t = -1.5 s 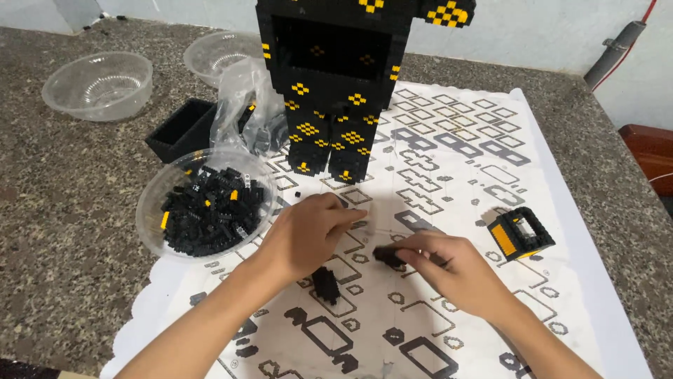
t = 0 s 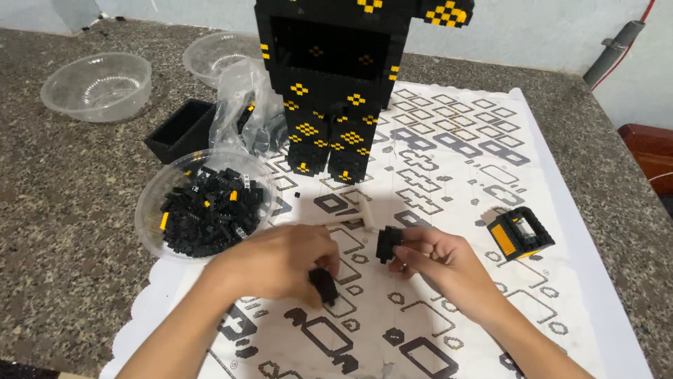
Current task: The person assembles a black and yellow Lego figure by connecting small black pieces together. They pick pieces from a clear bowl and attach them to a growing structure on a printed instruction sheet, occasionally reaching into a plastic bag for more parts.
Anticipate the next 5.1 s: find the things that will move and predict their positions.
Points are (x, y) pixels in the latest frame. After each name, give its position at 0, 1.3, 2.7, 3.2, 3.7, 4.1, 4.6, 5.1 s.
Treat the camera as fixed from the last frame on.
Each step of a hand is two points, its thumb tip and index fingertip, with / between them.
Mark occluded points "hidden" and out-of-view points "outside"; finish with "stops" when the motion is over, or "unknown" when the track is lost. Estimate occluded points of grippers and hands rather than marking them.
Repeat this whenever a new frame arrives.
black brick sub-assembly: (388, 244) (390, 249) (399, 241) (402, 240) (402, 242) (402, 239) (395, 245) (396, 247)
black brick sub-assembly: (323, 285) (346, 247) stops
left hand: (319, 310)/(328, 278) (349, 251)/(360, 235) unknown
right hand: (400, 251)/(390, 245) (399, 256)/(392, 240) (407, 251)/(406, 229) (411, 246)/(407, 226) (411, 249)/(409, 229) (408, 245)/(405, 217) (404, 250)/(400, 231) (404, 250)/(400, 233)

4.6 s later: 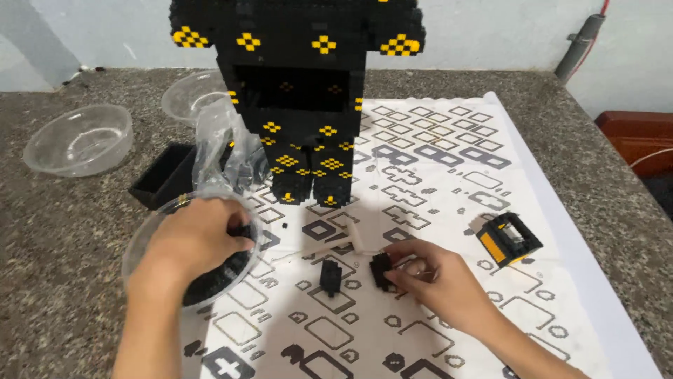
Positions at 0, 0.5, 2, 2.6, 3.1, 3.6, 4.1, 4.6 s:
black brick sub-assembly: (382, 271) (382, 272) hidden (376, 272) (375, 272) (367, 277) (346, 314) (345, 310)
left hand: (247, 246)/(242, 231) (231, 241)/(237, 248) (376, 271)/(374, 264) (238, 237)/(253, 229) (226, 241)/(241, 236) (248, 216)/(239, 216) (354, 265)/(349, 260) (356, 256)/(352, 260)
right hand: (390, 275)/(385, 254) (390, 275)/(385, 257) (388, 272)/(380, 257) (390, 265)/(381, 247) (385, 269)/(378, 253) (379, 282)/(371, 271) (364, 313)/(355, 307) (378, 291)/(366, 286)

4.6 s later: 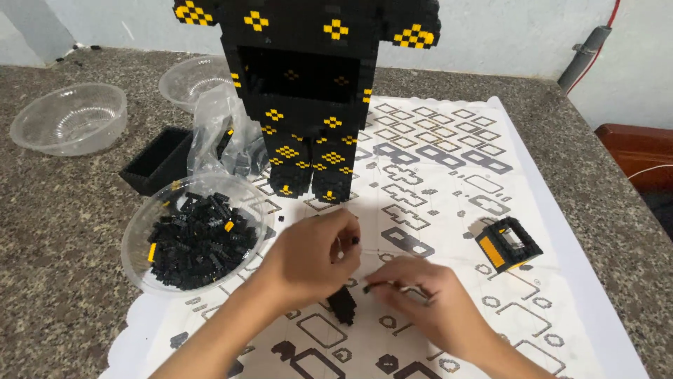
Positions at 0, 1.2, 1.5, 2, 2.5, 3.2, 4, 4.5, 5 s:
black brick sub-assembly: (342, 305) (341, 286) (337, 286) (334, 284) hidden hidden hidden (332, 278) (332, 278)
small black plate piece: (368, 287) (357, 309) (353, 315) (355, 302) (375, 269) (382, 267) (397, 250) stops
small black brick: (354, 241) (326, 252) (327, 253) (341, 248) (357, 255) hidden hidden hidden hidden
left hand: (356, 251)/(352, 254) (320, 256)/(316, 262) (322, 260)/(317, 265) (341, 256)/(338, 256) (356, 262)/(353, 259) (358, 247)/(371, 239) (365, 246)/(377, 238) (332, 209)/(332, 204) (234, 164)/(229, 213)
right hand: (377, 288)/(364, 283) (363, 312)/(350, 296) (359, 318)/(346, 308) (365, 304)/(349, 294) (381, 274)/(373, 264) (386, 272)/(378, 263) (398, 258)/(390, 244) stops

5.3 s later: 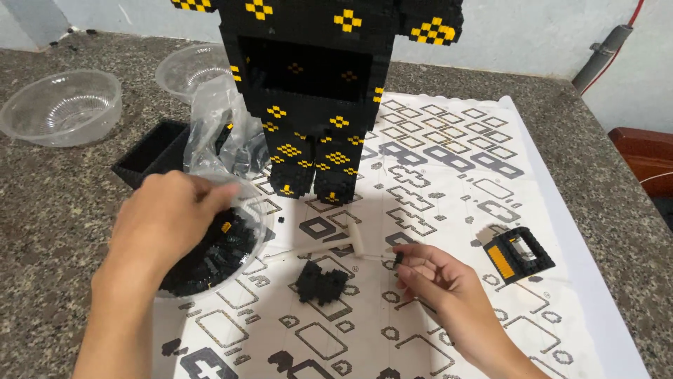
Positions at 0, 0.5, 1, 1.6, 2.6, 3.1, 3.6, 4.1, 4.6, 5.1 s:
short black brick: hidden hidden hidden (244, 229) hidden hidden hidden hidden hidden (374, 251)
left hand: (239, 188)/(227, 201) (212, 226)/(234, 213) (228, 231)/(243, 220) (240, 237)/(249, 231) (255, 190)/(256, 206) (305, 219)/(307, 231) (278, 246)/(281, 221) (304, 237)/(343, 225) (387, 259)/(400, 253) (375, 255)/(400, 250)

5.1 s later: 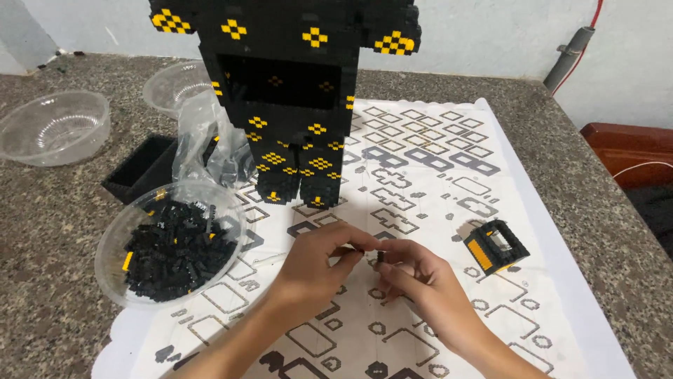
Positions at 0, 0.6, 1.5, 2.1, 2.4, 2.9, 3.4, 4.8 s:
short black brick: (355, 248) hidden hidden hidden hidden hidden hidden (330, 259)
left hand: (357, 253)/(379, 247) (350, 258)/(376, 252) (361, 249)/(373, 241) (354, 247)/(361, 234) (358, 248)/(363, 235) (357, 242)/(360, 231) (327, 237)/(339, 235) (212, 232)/(219, 229)

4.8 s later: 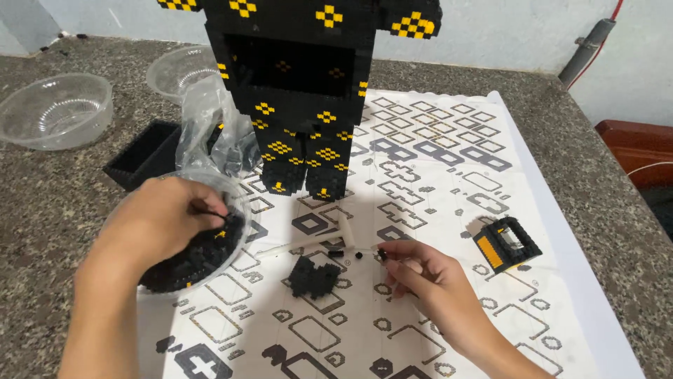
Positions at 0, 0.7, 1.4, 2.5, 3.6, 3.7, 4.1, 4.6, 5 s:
left hand: (215, 223)/(222, 220) (189, 204)/(206, 214) (215, 224)/(223, 221) (233, 207)/(247, 193) (194, 255)/(232, 228) (179, 233)/(226, 235) (199, 224)/(213, 216) (210, 219)/(216, 217) (182, 236)/(204, 199)

